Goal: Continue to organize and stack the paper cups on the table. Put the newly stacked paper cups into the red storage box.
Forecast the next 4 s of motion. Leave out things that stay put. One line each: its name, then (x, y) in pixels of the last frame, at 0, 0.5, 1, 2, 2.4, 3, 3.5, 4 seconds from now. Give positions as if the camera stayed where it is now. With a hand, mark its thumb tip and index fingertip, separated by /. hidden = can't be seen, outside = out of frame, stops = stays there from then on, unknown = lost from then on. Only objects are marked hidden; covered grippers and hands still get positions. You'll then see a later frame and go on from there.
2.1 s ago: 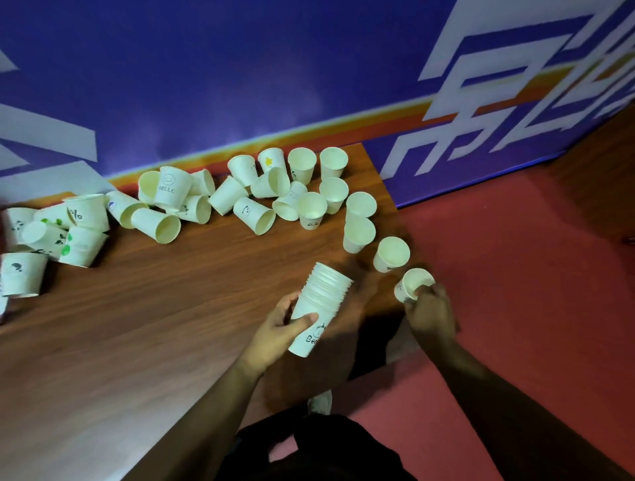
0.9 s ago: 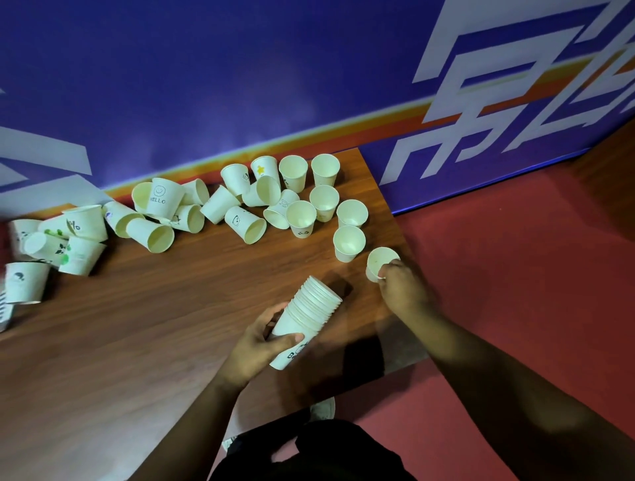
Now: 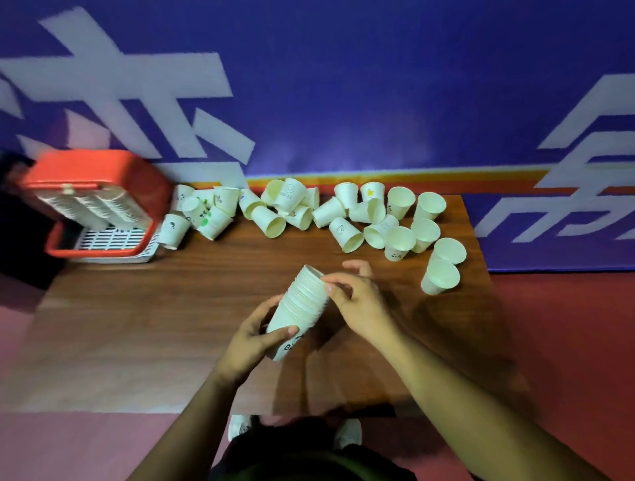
first stack of white paper cups: (297, 311) (114, 290) (4, 234) (56, 226) (54, 229) stops
white paper cup with dark drawing: (173, 231) (173, 231) (173, 231) (173, 231) (173, 231) (173, 231) (171, 225) (196, 254)
paper cup with green leaf spots: (214, 224) (214, 224) (214, 224) (214, 224) (214, 224) (214, 224) (209, 225) (215, 245)
left hand: (298, 332)/(292, 298) (104, 311)/(107, 282) outside (47, 245)/(45, 224) (46, 246)/(42, 227) (62, 273)/(63, 264) (160, 233)/(159, 225) (188, 240)/(180, 235)
right hand: (329, 285)/(322, 279) (116, 277)/(139, 244) outside/(16, 222) (48, 241)/(63, 219) (51, 244)/(65, 222) (134, 255)/(144, 243) (190, 214)/(216, 207) (207, 227)/(213, 230)

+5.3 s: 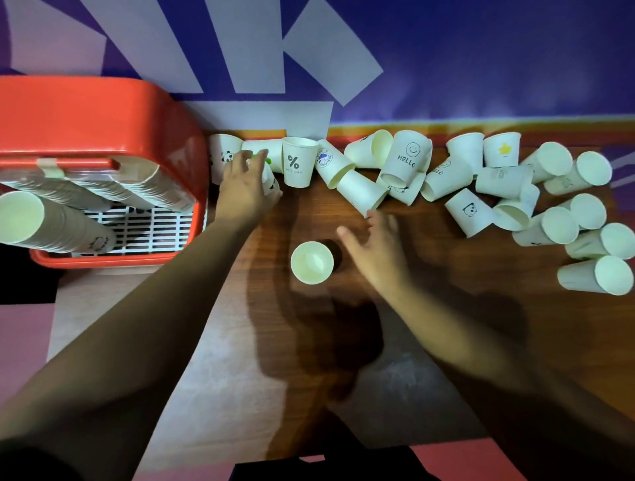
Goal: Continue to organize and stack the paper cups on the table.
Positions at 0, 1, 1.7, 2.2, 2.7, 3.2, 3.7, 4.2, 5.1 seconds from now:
paper cup with panda prints: (267, 181) (261, 210) (271, 241) (315, 262) hidden hidden hidden hidden hidden
plain white paper cup: (361, 192) (313, 248) hidden hidden hidden hidden hidden hidden hidden
paper cup with percent sign and text: (299, 162) (299, 162) (299, 162) (299, 162) (302, 161) (296, 166) (298, 255) hidden hidden
paper cup with HELLO smiley: (406, 159) (406, 159) (406, 159) (406, 159) (406, 159) (407, 158) (393, 166) (355, 215) hidden
paper cup with blue logo: (332, 164) (332, 164) (332, 164) (332, 164) (332, 164) (332, 164) (332, 164) (332, 164) (313, 172)
left hand: (279, 187)/(262, 153) (250, 225)/(249, 217) (255, 265)/(255, 247) (269, 216)/(270, 215) (308, 168)/(293, 131) (297, 171)/(291, 168) (316, 281)/(293, 224) (324, 309)/(311, 268) (321, 170)/(284, 175)
right hand: (340, 229)/(366, 214) (334, 257)/(340, 254) (308, 254)/(317, 223) (314, 277)/(325, 279) (335, 267)/(338, 247) (406, 174)/(437, 155) (396, 162)/(410, 142) (372, 235)/(388, 239) (366, 251)/(392, 220)

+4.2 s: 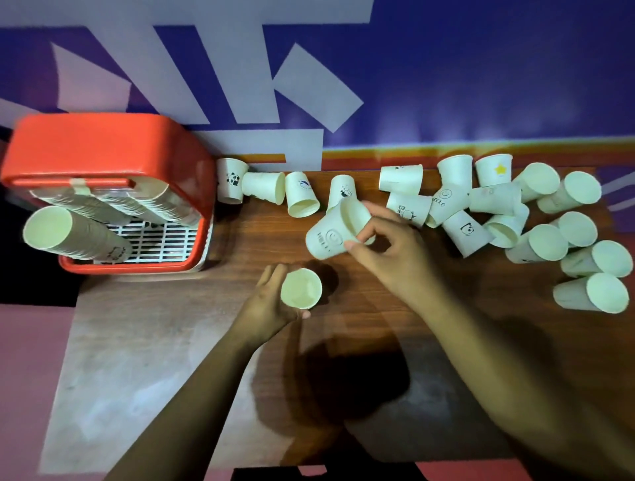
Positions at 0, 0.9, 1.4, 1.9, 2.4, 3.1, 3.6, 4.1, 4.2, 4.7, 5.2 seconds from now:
paper cup with blue logo: (301, 193) (304, 191) (314, 191) (321, 188) (269, 212) hidden hidden hidden hidden hidden hidden
white paper cup with black motif: (341, 190) (341, 190) (341, 190) (342, 195) (344, 211) (281, 286) (235, 306) hidden hidden hidden hidden
paper cup with black lettering: (409, 208) (409, 208) (409, 208) (409, 208) (409, 208) (409, 208) (409, 208) (409, 208) (409, 208) (422, 210) (418, 225)
paper cup with small black drawing: (466, 233) (466, 233) (466, 233) (466, 233) (466, 233) (466, 233) (466, 233) (466, 233) (466, 233) (463, 229) (445, 257)
left hand: (310, 317)/(298, 277) (312, 189)/(281, 194) (310, 201)/(299, 209) (325, 190)/(311, 193) (271, 224)/(249, 209) (305, 322)/(301, 259) (271, 286)/(278, 274) (281, 268)/(277, 262) (309, 255)/(306, 246) (414, 225)/(420, 191) (422, 244)/(410, 205)
right hand: (349, 246)/(363, 250) (348, 262)/(375, 235) (372, 213)/(392, 201) (345, 204)/(364, 192) (359, 222)/(370, 218) (326, 273)/(357, 234) (270, 310)/(288, 260) (338, 279)/(354, 251) (395, 267)/(408, 246) (468, 242)/(486, 231) (449, 272)/(465, 253)

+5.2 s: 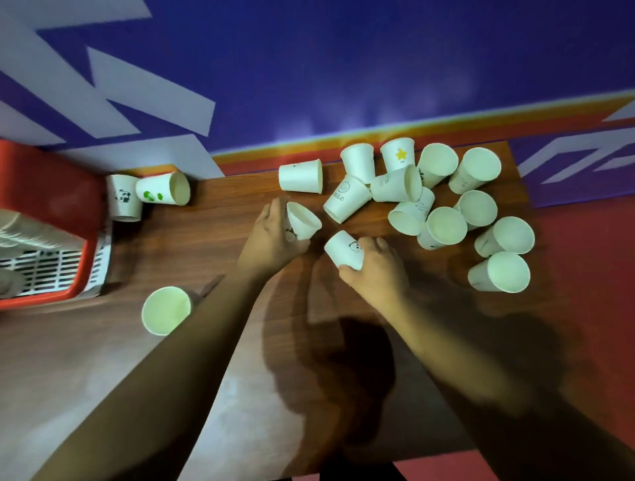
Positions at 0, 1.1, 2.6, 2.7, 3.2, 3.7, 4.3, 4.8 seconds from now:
second stack of white paper cups: (167, 310) (175, 328) (112, 309) (107, 308) (76, 316) (71, 321) (36, 333) (22, 354)
paper cup with black lettering: (300, 222) (176, 305) hidden hidden hidden hidden hidden hidden
paper cup with small black drawing: (345, 251) (224, 274) hidden hidden hidden hidden hidden hidden
paper cup with panda prints: (301, 177) (301, 177) (171, 271) (161, 277) hidden hidden hidden hidden
paper cup with green globe print: (163, 188) (163, 188) (163, 188) (163, 188) (161, 189) (89, 264) hidden hidden
paper cup with panda prints: (124, 197) (124, 197) (124, 197) (124, 197) (124, 197) (124, 197) (121, 196) (139, 206)
left hand: (308, 242)/(291, 202) (182, 340)/(159, 299) (125, 326)/(120, 285) (120, 328)/(116, 282) (84, 318)/(78, 290) (78, 327)/(73, 294) (46, 332)/(36, 304) (29, 354)/(21, 322)
right hand: (342, 267)/(361, 245) (210, 271)/(237, 242) (132, 272)/(142, 251) (106, 285)/(124, 251) (160, 184)/(182, 188) (94, 255)/(91, 260) (94, 199)/(122, 194) (95, 208)/(131, 192)

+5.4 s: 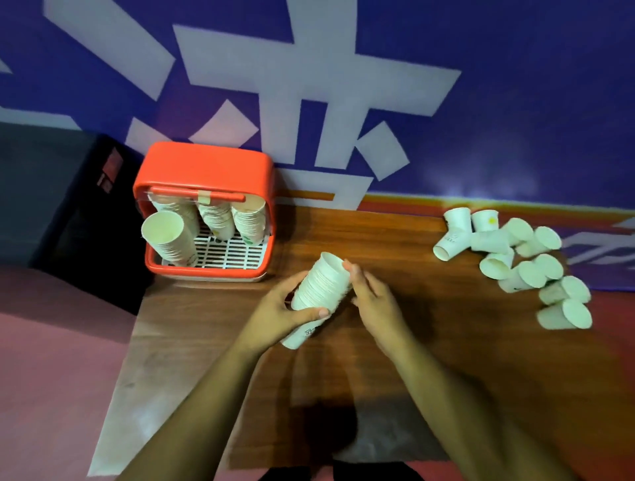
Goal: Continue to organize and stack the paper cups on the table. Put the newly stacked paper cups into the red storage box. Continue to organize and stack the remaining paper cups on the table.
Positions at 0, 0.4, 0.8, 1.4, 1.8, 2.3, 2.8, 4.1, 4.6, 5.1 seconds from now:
second stack of white paper cups: (316, 299) (385, 321) (516, 333) (572, 346) (540, 340) (515, 340) (293, 294) (218, 234) (214, 229) (205, 232)
white paper cup: (565, 314) (565, 314) (565, 314) (560, 315) (560, 313) (495, 310) hidden hidden hidden hidden
left hand: (327, 314)/(322, 274) (396, 334)/(388, 294) (529, 343)/(507, 305) (597, 356)/(554, 321) (561, 351)/(529, 314) (523, 361)/(498, 313) (304, 313)/(279, 286) (189, 250)/(160, 218) (186, 252)/(156, 227) (248, 299)/(236, 290)
right hand: (348, 265)/(340, 261) (423, 291)/(412, 284) (575, 323)/(575, 323) (590, 322)/(587, 325) (601, 328)/(592, 325) (549, 321)/(528, 326) (310, 312)/(309, 288) (205, 258)/(228, 226) (210, 256)/(234, 228) (344, 286)/(359, 271)

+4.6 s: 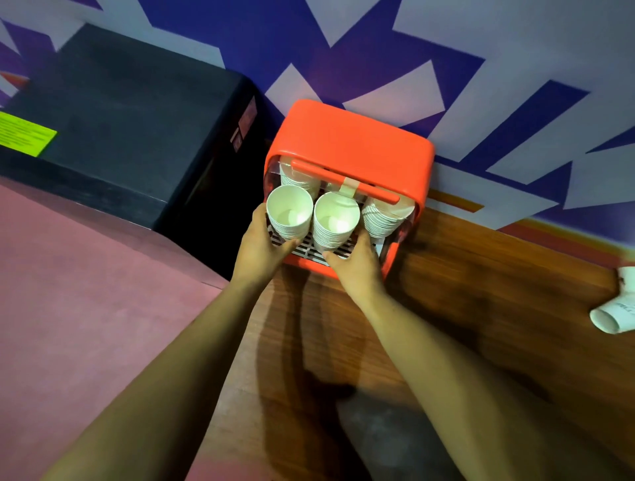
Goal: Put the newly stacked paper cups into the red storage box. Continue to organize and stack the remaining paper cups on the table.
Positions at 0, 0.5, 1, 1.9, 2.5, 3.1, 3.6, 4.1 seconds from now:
left hand: (300, 241)/(274, 204) (358, 319)/(342, 300) (611, 376)/(577, 345) outside outside outside outside outside
right hand: (324, 252)/(355, 224) (488, 345)/(506, 327) outside outside outside outside outside outside

